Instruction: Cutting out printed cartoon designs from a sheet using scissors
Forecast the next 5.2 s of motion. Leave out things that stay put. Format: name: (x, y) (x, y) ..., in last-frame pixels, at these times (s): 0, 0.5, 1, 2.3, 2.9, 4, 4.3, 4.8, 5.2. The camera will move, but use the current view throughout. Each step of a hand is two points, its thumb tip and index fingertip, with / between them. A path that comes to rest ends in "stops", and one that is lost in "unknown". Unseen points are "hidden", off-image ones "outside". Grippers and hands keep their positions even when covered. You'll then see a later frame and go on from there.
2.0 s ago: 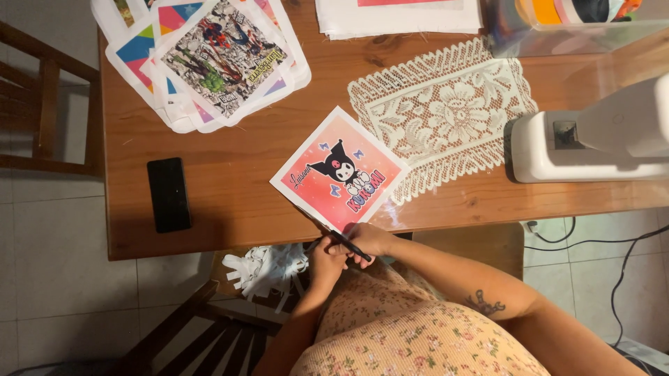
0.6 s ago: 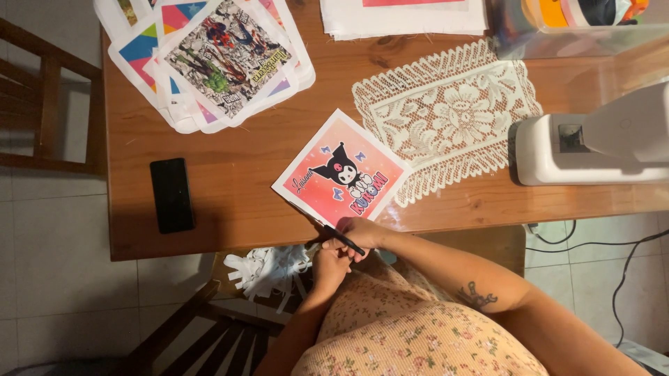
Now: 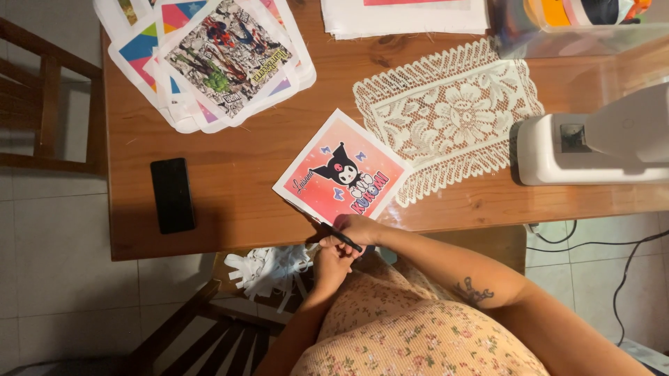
black-handled scissors: (325, 227) (321, 224) (317, 222) (309, 219) (305, 219) (296, 214) (293, 212) (290, 211) (318, 252)
thin white fabric strip: hidden hidden hidden hidden hidden (345, 242) (343, 241) (342, 240) (299, 235)
left hand: (353, 252)/(351, 256) (351, 252)/(348, 257) (347, 253)/(348, 255) (349, 250)/(351, 263) (350, 252)/(352, 258) (351, 253)/(351, 255) (350, 254)/(351, 254) (351, 259)/(349, 257) (308, 276)/(302, 284)
right hand: (324, 246)/(336, 246) (319, 242)/(333, 243) (316, 239)/(328, 238) (315, 234)/(323, 237) (311, 235)/(319, 238) (309, 230)/(313, 235) (299, 230)/(310, 233) (298, 235)/(311, 235) (332, 276)/(353, 260)

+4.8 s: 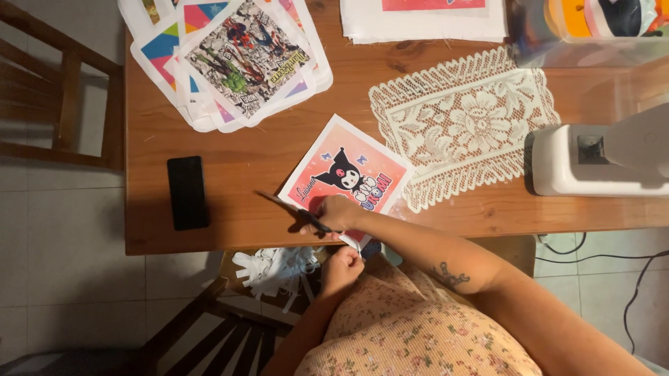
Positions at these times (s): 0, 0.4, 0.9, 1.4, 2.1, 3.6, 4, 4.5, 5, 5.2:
black-handled scissors: (301, 212) (327, 254) (382, 247) (404, 234) (417, 225) (385, 222) stops
pink Kuromi fabric print: (345, 180) (345, 180) (345, 180) (363, 175) (371, 166) (355, 196) (354, 196) (348, 204) stops
thin white fabric strip: (350, 242) (307, 235) hidden hidden hidden hidden hidden hidden hidden hidden
left hand: (359, 261)/(357, 259) (314, 277)/(308, 285) (328, 268)/(333, 260) (371, 250)/(367, 226) (329, 229)/(325, 207) (356, 222)/(360, 218) (357, 224)/(360, 221) (353, 225)/(352, 220) stops
right hand: (309, 235)/(321, 236) (341, 278)/(361, 262) (385, 268)/(408, 267) (398, 253)/(413, 258) (413, 250)/(433, 258) (390, 254)/(404, 237) (386, 248)/(405, 237) (397, 245)/(416, 240) (385, 256)/(403, 241) (387, 252)/(404, 237)

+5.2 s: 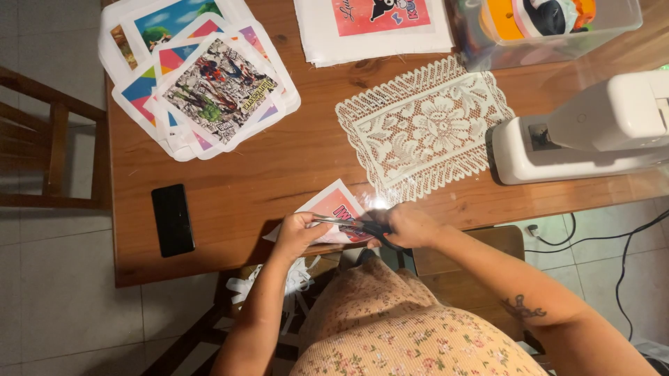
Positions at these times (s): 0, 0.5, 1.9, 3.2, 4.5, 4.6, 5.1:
black-handled scissors: (356, 225) (354, 224) (382, 213) (356, 209) (358, 209) (359, 210) (361, 203)
pink Kuromi fabric print: (325, 217) (326, 217) (337, 222) (329, 236) stops
left hand: (333, 228)/(333, 223) (337, 229)/(335, 224) (310, 203)/(307, 198) (337, 215)/(335, 216) (334, 217)/(332, 212) stops
right hand: (364, 253)/(381, 238) (365, 246)/(385, 238) (372, 231)/(386, 231) (370, 231)/(391, 219) (376, 234)/(397, 222) (379, 234)/(399, 223) (376, 233)/(392, 223)

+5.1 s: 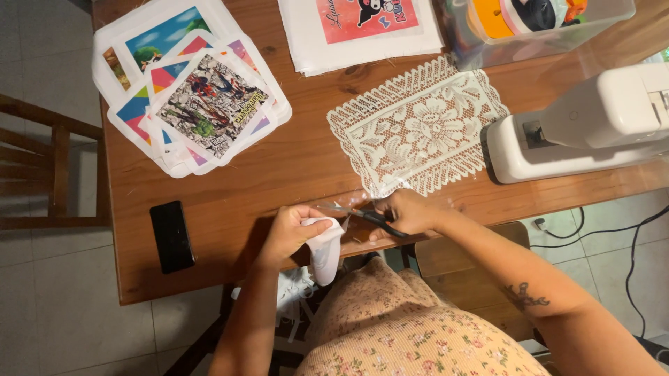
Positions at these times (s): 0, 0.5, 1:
black-handled scissors: (355, 212) (354, 196) (392, 195)
pink Kuromi fabric print: (324, 248) (340, 244) (324, 227)
left hand: (331, 226)/(329, 221) (331, 239)/(326, 215) (294, 209)/(295, 205)
right hand: (372, 242)/(388, 230) (353, 222)/(363, 220) (382, 215)/(388, 216)

